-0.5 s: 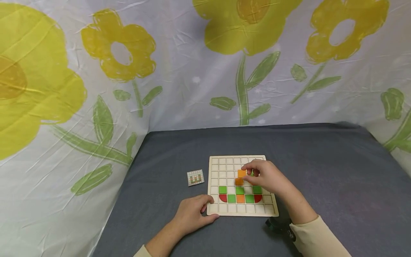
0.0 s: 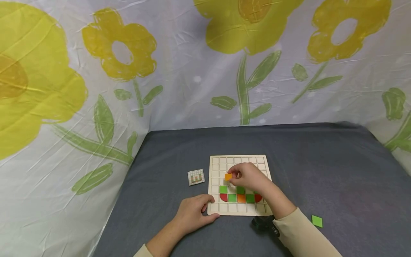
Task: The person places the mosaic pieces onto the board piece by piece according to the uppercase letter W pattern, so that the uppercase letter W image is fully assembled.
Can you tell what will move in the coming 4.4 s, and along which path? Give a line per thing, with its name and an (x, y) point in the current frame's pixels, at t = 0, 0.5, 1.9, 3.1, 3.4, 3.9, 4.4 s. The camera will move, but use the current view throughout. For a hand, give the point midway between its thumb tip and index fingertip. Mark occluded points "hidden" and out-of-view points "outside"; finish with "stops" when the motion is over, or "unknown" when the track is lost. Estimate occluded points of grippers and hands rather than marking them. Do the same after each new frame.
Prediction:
green square mosaic tile: (317, 221) (317, 221) hidden (315, 218) (314, 216) (301, 192) (275, 177)
right hand: (224, 177) (219, 181) (261, 187) (309, 217) (306, 214) (294, 193) (270, 177)

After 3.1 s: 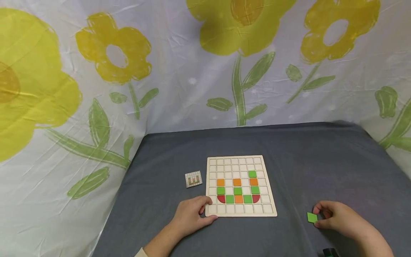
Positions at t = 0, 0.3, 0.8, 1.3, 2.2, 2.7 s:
green square mosaic tile: (312, 218) (311, 215) (297, 192) (271, 177) (229, 169) (223, 177)
right hand: (306, 217) (304, 213) (291, 193) (267, 178) (226, 171) (219, 177)

